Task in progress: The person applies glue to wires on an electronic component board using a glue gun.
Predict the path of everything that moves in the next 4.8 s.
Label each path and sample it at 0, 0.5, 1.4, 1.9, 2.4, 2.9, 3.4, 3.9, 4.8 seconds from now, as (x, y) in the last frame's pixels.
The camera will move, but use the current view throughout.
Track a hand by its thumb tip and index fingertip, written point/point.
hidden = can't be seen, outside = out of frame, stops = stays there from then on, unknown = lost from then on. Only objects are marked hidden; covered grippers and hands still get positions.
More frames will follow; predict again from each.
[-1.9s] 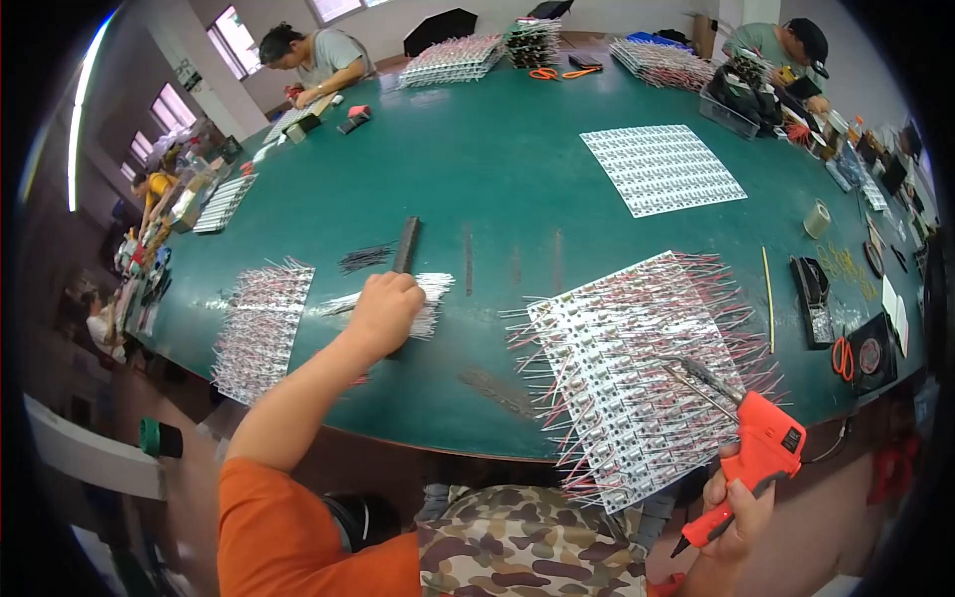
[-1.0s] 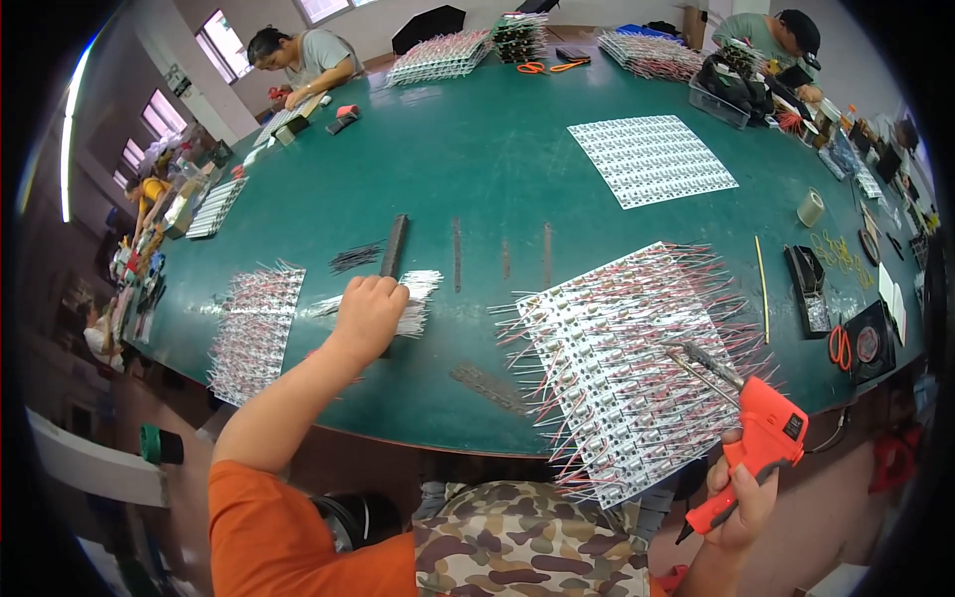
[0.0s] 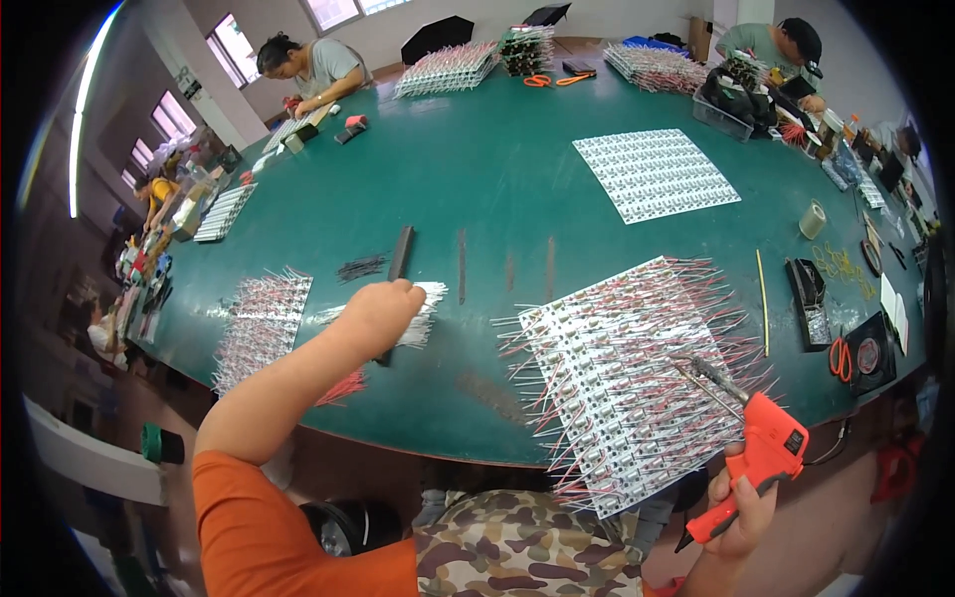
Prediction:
red soldering gun: (768, 437) (766, 438) (749, 439) (755, 440) (742, 436) (720, 410) (683, 398) (704, 419) (686, 433)
small bunch of white wires: (422, 298) hidden hidden (529, 314) (542, 337) (581, 379) (610, 414) (572, 379) (562, 357)
left hand: (401, 306)/(406, 301) (450, 327)/(447, 325) (434, 319)/(432, 319) (504, 325)/(513, 320) (538, 353)/(544, 343) (574, 386)/(574, 390) (609, 415)/(607, 427) (566, 381)/(570, 381) (540, 376)/(550, 363)
right hand: (743, 479)/(758, 436) (740, 478)/(757, 434) (719, 478)/(729, 437) (726, 485)/(739, 437) (713, 481)/(729, 427) (691, 456)/(696, 400) (644, 461)/(653, 393) (669, 470)/(684, 408) (668, 478)/(668, 426)

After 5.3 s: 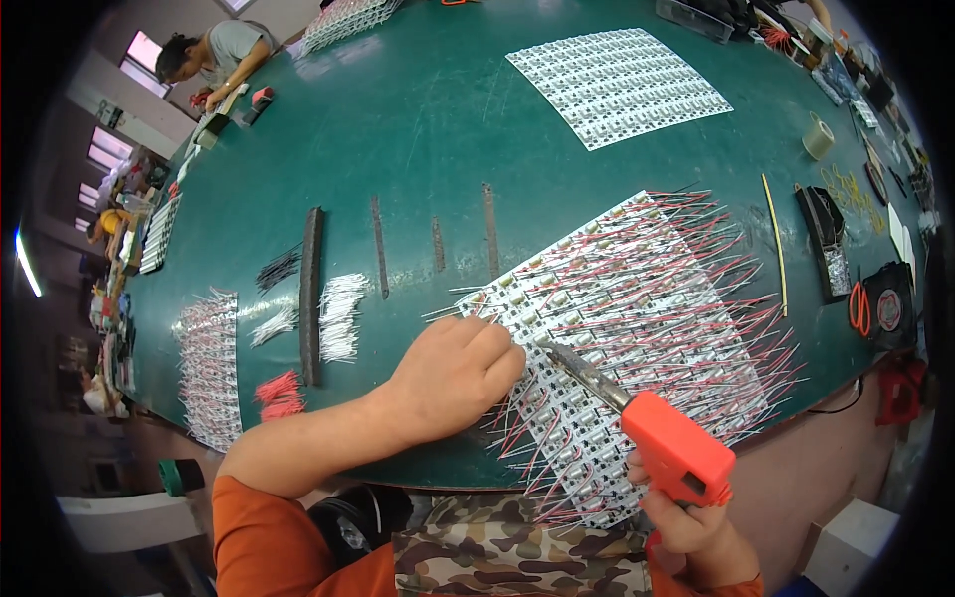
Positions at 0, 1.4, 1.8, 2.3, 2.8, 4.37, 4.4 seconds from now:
red soldering gun: (671, 443) (644, 446) (643, 444) (642, 440) (657, 436) (647, 453) (647, 453)
right hand: (647, 500)/(644, 453) (621, 496)/(644, 426) (624, 497)/(643, 427) (622, 495)/(645, 426) (632, 497)/(658, 421) (625, 510)/(647, 439) (625, 510)/(647, 439)

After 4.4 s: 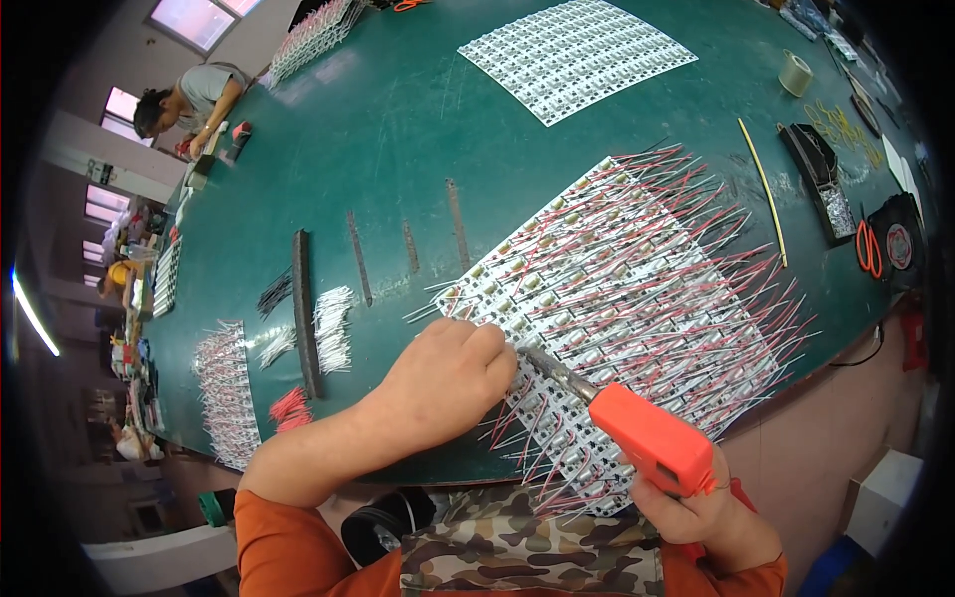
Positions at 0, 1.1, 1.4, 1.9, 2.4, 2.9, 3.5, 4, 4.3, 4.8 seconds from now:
red soldering gun: (646, 433) (665, 444) (655, 447) (646, 449) (645, 447) (655, 443) (648, 443) (641, 443) (638, 443) (657, 445)

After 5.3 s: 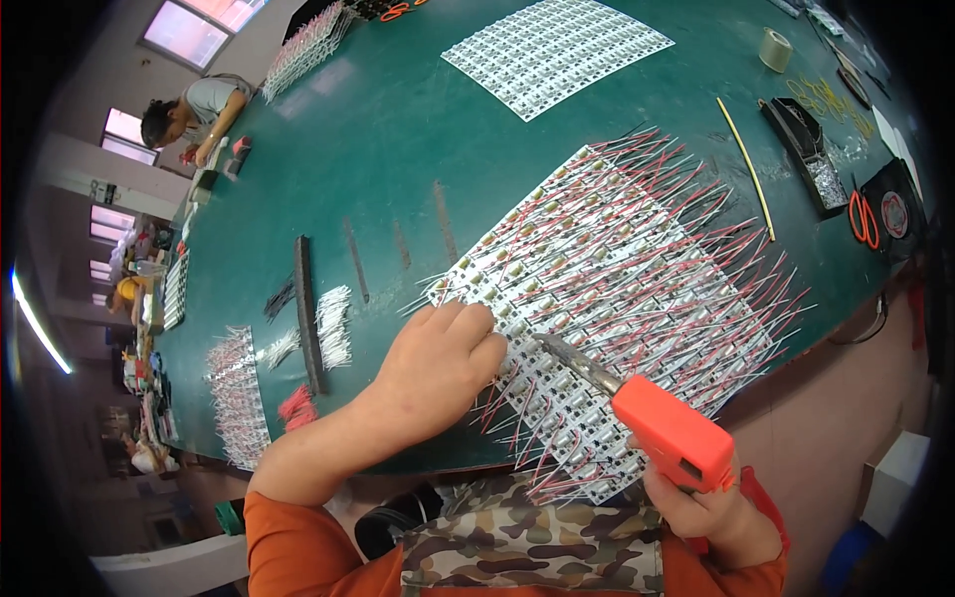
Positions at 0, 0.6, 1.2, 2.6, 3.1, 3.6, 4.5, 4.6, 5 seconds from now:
red soldering gun: (667, 428) (646, 428) (635, 427) (691, 427) (700, 429) (695, 435) (653, 442) stops
small bunch of white wires: (504, 333) (506, 337) (508, 338) (438, 286) (471, 305) (517, 346) (520, 353) stops
left hand: (482, 365)/(498, 345) (488, 367)/(495, 352) (490, 368)/(489, 357) (434, 315)/(440, 303) (459, 332)/(472, 317) (496, 371)/(506, 356) stops
right hand: (640, 488)/(651, 417) (627, 482)/(643, 411) (621, 481)/(632, 406) (666, 480)/(662, 434) (676, 483)/(673, 439) (673, 488)/(667, 442) (633, 492)/(653, 426) stops

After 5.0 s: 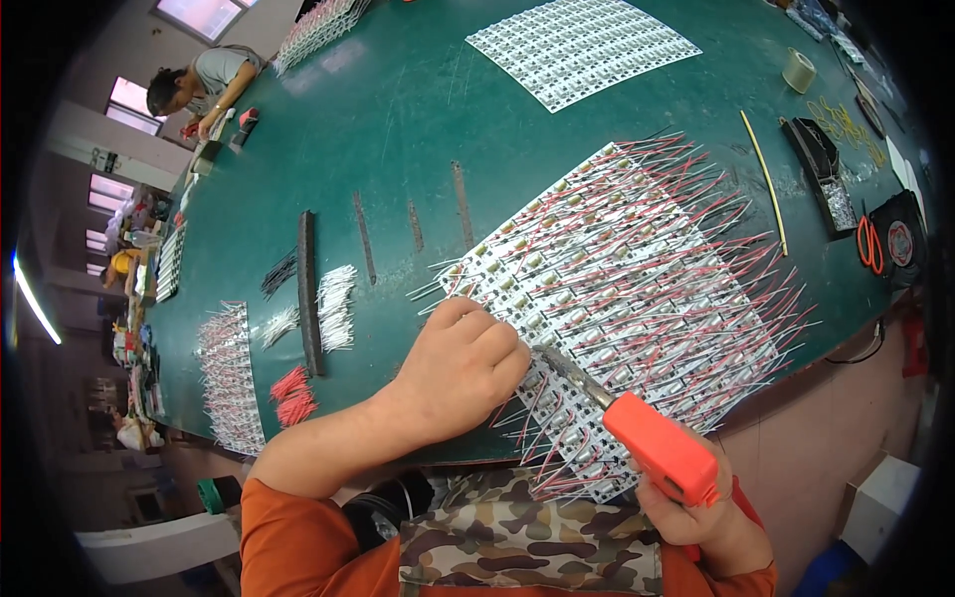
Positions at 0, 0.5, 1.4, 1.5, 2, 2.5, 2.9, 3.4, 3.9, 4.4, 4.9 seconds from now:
red soldering gun: (657, 443) (672, 445) (664, 453) (663, 453) (658, 455) (657, 453) (656, 454) (674, 453) (689, 454) (680, 462) (665, 464)
small bunch of white wires: (530, 348) (530, 344) (531, 348) (532, 348) (533, 350) (534, 348) (535, 348) (536, 346) (514, 334) (542, 363) (544, 365)
left hand: (507, 371)/(519, 352) (505, 370)/(519, 353) (509, 372)/(525, 356) (509, 372)/(525, 356) (514, 376)/(521, 358) (513, 374)/(518, 358) (514, 373)/(518, 359) (513, 374)/(517, 360) (494, 360)/(504, 340) (516, 384)/(534, 369) (515, 385)/(534, 371)
right hand: (637, 492)/(658, 426) (644, 497)/(668, 428) (637, 497)/(660, 435) (637, 494)/(664, 434) (633, 499)/(659, 437) (631, 497)/(659, 437) (631, 496)/(659, 438) (642, 501)/(667, 441) (655, 502)/(679, 439) (647, 507)/(673, 449) (640, 509)/(663, 453)

